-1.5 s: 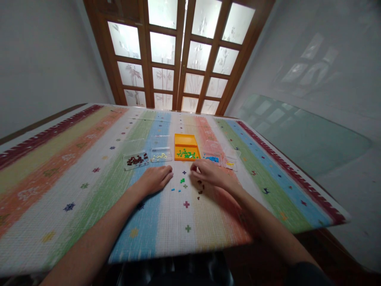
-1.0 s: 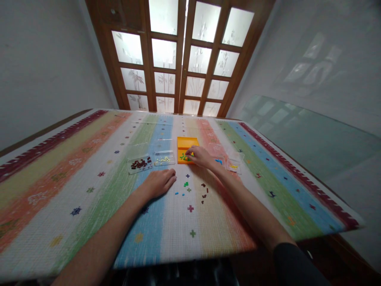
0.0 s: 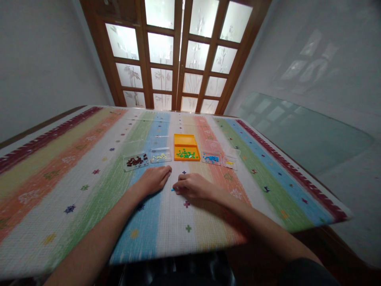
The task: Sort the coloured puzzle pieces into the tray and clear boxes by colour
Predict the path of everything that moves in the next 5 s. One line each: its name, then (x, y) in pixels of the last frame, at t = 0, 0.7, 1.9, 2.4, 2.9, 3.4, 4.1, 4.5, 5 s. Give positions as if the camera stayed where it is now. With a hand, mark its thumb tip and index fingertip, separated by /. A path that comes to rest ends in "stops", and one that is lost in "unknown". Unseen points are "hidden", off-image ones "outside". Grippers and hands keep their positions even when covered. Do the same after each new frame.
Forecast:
blue puzzle pieces: (174, 189) (181, 176) (207, 157) hidden hidden hidden hidden hidden hidden
brown puzzle pieces: (201, 183) (201, 183) (201, 183) (201, 183) (197, 183) (197, 182) (194, 183) (192, 185) (192, 186)
left hand: (169, 174)/(169, 175) (170, 174)/(169, 176) (169, 175)/(169, 175) (169, 175)/(169, 175) (178, 179)/(179, 177) (199, 194)/(197, 184) (196, 185)/(196, 188) (194, 185)/(194, 188) (192, 185)/(193, 188)
right hand: (178, 192)/(174, 192) (183, 177)/(181, 177) (208, 160)/(205, 159) (201, 204)/(198, 184) (204, 191)/(199, 184) (205, 187)/(204, 185) (208, 184)/(205, 184) stops

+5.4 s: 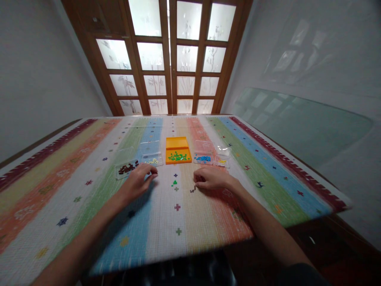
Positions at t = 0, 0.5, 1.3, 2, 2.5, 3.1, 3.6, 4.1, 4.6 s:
brown puzzle pieces: (155, 174) (124, 162) (124, 165) hidden hidden hidden hidden hidden hidden
left hand: (155, 175)/(156, 176) (125, 164)/(126, 164) (125, 165)/(126, 167) (123, 178)/(125, 178) (130, 181)/(129, 183) (120, 173)/(119, 174) (121, 169)/(120, 170) (122, 162)/(123, 166) (163, 183)/(168, 180)

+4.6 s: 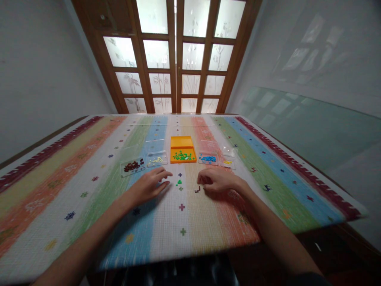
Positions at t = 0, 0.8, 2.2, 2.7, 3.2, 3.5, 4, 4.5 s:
green puzzle piece: (179, 183) (179, 183) (178, 183) (180, 181) (187, 150) (186, 149) hidden hidden
left hand: (168, 182)/(173, 179) (182, 190)/(183, 183) (164, 177)/(164, 180) (164, 178)/(164, 180) (164, 178)/(165, 180) (164, 178)/(165, 180) (164, 179)/(165, 180) (178, 186)/(181, 185)
right hand: (207, 187)/(200, 187) (198, 189)/(195, 187) (179, 184)/(179, 187) (180, 180)/(181, 181) (187, 150)/(187, 152) (187, 150)/(186, 150) (191, 151)/(185, 150) (201, 170)/(197, 173)

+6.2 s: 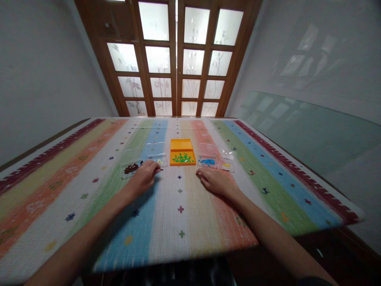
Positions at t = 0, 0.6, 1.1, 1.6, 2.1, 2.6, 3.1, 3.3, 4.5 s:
clear box of brown pieces: (131, 169) (131, 169) (131, 169) (131, 169) (131, 169) (133, 168) (125, 163) (132, 163) (182, 174)
brown puzzle pieces: (160, 169) (139, 164) hidden hidden hidden hidden hidden hidden hidden
left hand: (157, 171)/(159, 174) (139, 165)/(138, 168) (134, 161)/(137, 161) (105, 159)/(102, 153) (118, 168)/(109, 157) (132, 175)/(116, 150) (123, 169)/(110, 151) (129, 169)/(117, 147) (176, 181)/(173, 169)
right hand: (200, 176)/(197, 178) (201, 177)/(197, 178) (201, 177)/(198, 178) (199, 179)/(200, 184) (197, 183)/(198, 188) (196, 183)/(198, 188) (196, 182)/(195, 185) (195, 180)/(191, 172) (190, 185)/(192, 169)

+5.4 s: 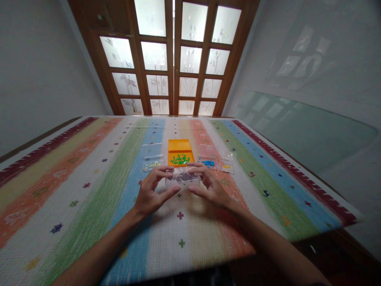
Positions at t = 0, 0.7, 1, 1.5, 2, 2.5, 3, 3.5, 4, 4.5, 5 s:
clear box of brown pieces: (183, 177) (183, 185) (183, 186) (183, 191) stops
clear box of pale pieces: (154, 164) (154, 164) (154, 164) (154, 164) (152, 164) (175, 164) (184, 176) stops
left hand: (177, 187)/(171, 179) (178, 194)/(179, 176) (175, 193)/(176, 173) (150, 171)/(138, 143) (150, 167)/(142, 146) (167, 174)/(157, 148) (177, 181)/(170, 167) (176, 181)/(169, 173) (176, 181)/(171, 174) (178, 182)/(178, 170) (176, 185)/(176, 166)
right hand: (189, 190)/(189, 175) (189, 197)/(186, 176) (189, 197)/(187, 179) (189, 198)/(186, 179) (188, 197)/(185, 181) (190, 185)/(194, 154) (192, 185)/(191, 165) (193, 185)/(192, 172) (193, 185)/(191, 173) (195, 180)/(192, 171) (189, 185)/(191, 165)

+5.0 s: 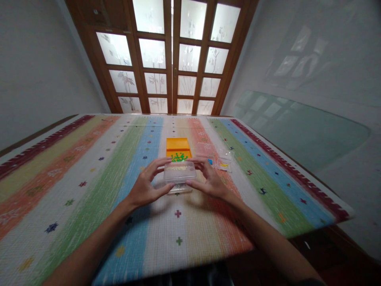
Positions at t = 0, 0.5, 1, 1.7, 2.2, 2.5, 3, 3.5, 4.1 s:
clear box of pale pieces: (180, 173) (179, 179) (178, 183) (177, 190) stops
clear box of blue pieces: (208, 161) (208, 161) (208, 161) (205, 160) (193, 172) (183, 183) (172, 180) (178, 179) (179, 178)
left hand: (174, 183)/(174, 164) (172, 189)/(175, 167) (172, 191)/(175, 168) (172, 182)/(170, 162) (180, 186)/(167, 149) (178, 186)/(169, 151) (170, 179)/(162, 160) (171, 179)/(164, 166) (171, 179)/(164, 168)
right hand: (187, 183)/(189, 163) (187, 190)/(186, 170) (193, 179)/(191, 161) (211, 146)/(210, 148) (202, 146)/(201, 150) (191, 155)/(189, 152) (183, 187)/(183, 160) (183, 185)/(183, 169) (184, 183)/(183, 169)

